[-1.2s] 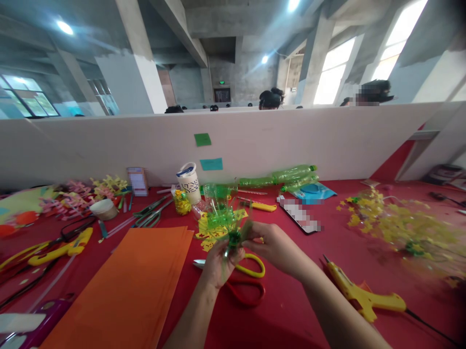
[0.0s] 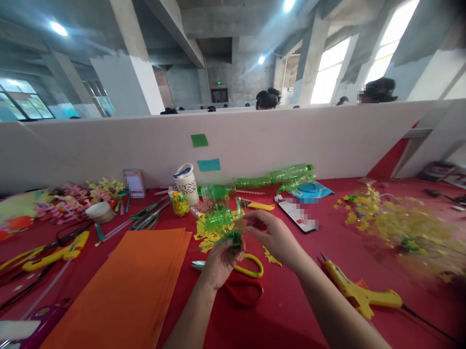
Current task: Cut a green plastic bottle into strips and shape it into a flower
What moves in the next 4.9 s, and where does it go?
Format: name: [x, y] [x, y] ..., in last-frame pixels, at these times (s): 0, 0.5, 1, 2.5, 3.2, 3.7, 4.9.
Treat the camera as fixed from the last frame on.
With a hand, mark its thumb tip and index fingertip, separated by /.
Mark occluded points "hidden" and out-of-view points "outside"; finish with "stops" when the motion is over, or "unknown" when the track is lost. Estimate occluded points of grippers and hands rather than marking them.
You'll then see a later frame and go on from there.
right hand: [250, 228]/[243, 219] [247, 228]/[241, 212] [245, 234]/[246, 235] [251, 226]/[245, 223] [247, 239]/[246, 242] [246, 239]/[246, 242] [248, 233]/[250, 237]

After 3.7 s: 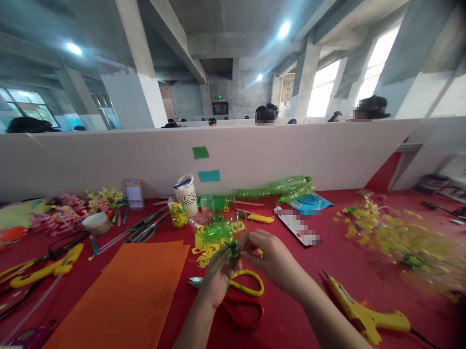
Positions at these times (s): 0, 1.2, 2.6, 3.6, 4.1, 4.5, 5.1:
green plastic bottle top cut into strips: [234, 250] [234, 252] [227, 251] [229, 253] [233, 260] [225, 266] [225, 255]
left hand: [232, 251]/[233, 248] [229, 250]/[235, 251] [223, 249]/[228, 246] [223, 248]/[231, 245] [230, 251]/[237, 251] [227, 254]/[230, 264] [223, 249]/[226, 256]
right hand: [246, 254]/[246, 257] [248, 247]/[249, 251] [262, 250]/[256, 250] [270, 242]/[265, 246] [275, 233]/[270, 235] [267, 230]/[263, 232] [259, 242]/[257, 240]

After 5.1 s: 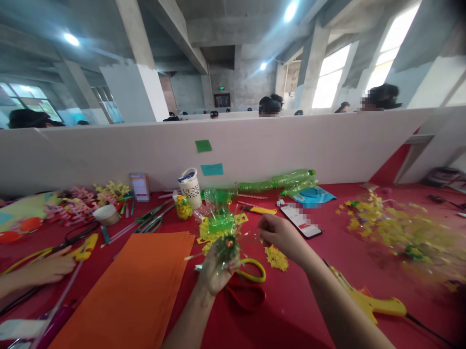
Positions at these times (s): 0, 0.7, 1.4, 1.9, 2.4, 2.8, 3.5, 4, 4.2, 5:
left hand: [227, 239]/[230, 246] [238, 250]/[236, 256] [233, 243]/[232, 252] [230, 242]/[231, 246] [230, 242]/[230, 248] [231, 243]/[231, 247] [232, 244]/[233, 251] [234, 246]/[231, 254] [232, 244]/[230, 253] [233, 242]/[231, 254]
right hand: [262, 233]/[260, 231] [248, 240]/[240, 226] [239, 245]/[241, 250] [240, 246]/[241, 252] [241, 244]/[241, 251] [239, 246]/[244, 250] [250, 244]/[243, 239] [238, 245]/[235, 241] [238, 247]/[233, 242] [240, 249]/[235, 242]

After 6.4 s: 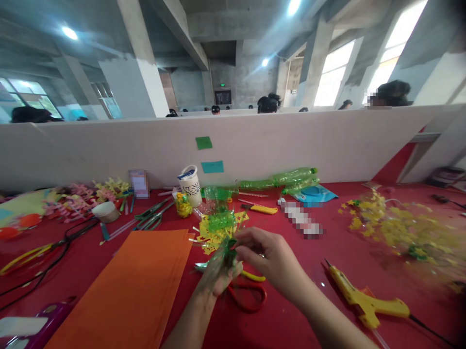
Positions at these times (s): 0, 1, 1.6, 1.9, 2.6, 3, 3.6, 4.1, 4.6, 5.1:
left hand: [234, 245]/[232, 250] [237, 250]/[233, 257] [234, 240]/[230, 257] [237, 243]/[230, 255] [232, 239]/[230, 255] [228, 238]/[231, 243] [229, 239]/[231, 240] [231, 239]/[231, 235] [231, 238]/[228, 241] [235, 238]/[235, 230]
right hand: [240, 250]/[235, 242] [243, 258]/[237, 247] [241, 251]/[242, 255] [241, 252]/[242, 257] [242, 249]/[242, 247] [252, 247]/[250, 252] [245, 248]/[244, 248] [243, 247]/[241, 248] [243, 244]/[245, 253] [245, 243]/[247, 248]

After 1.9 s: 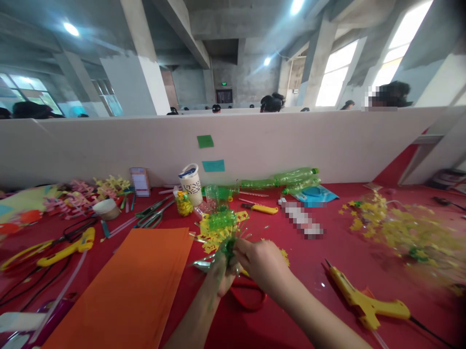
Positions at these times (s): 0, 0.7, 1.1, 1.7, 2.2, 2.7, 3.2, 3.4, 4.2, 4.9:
green plastic bottle top cut into strips: [229, 248] [231, 245] [230, 242] [232, 243] [232, 240] [233, 240] [234, 240] [237, 241] [234, 238] [237, 241]
left hand: [238, 242]/[231, 254] [233, 239]/[230, 254] [229, 237]/[231, 242] [230, 238]/[232, 239] [232, 238]/[232, 234] [232, 237]/[228, 240] [235, 238]/[236, 230] [237, 241]/[235, 230] [229, 238]/[230, 233] [234, 240]/[234, 235]
right hand: [242, 251]/[242, 256] [243, 249]/[243, 247] [254, 247]/[252, 251] [246, 247]/[245, 248] [244, 246]/[242, 248] [244, 244]/[246, 252] [246, 242]/[248, 248] [248, 241]/[250, 247] [259, 238]/[251, 239] [250, 238]/[247, 240]

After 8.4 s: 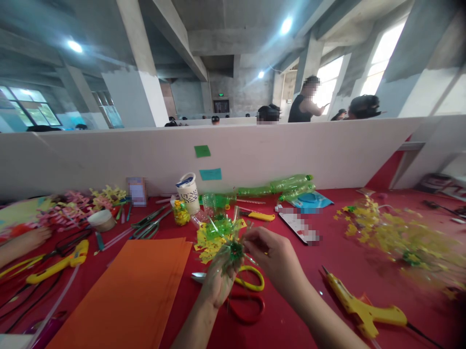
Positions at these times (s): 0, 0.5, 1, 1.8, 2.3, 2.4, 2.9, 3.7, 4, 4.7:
left hand: [231, 250]/[231, 243] [232, 249]/[231, 249] [232, 251]/[231, 253] [231, 251]/[231, 247] [230, 251]/[230, 244] [230, 252]/[229, 242] [235, 254]/[232, 243] stops
right hand: [250, 244]/[245, 244] [249, 245]/[246, 249] [252, 246]/[248, 250] [255, 243]/[247, 235] [259, 241]/[256, 244] [258, 242]/[255, 244] [260, 239]/[257, 241] [255, 240]/[251, 241] [251, 239]/[251, 239] [248, 241]/[246, 236]

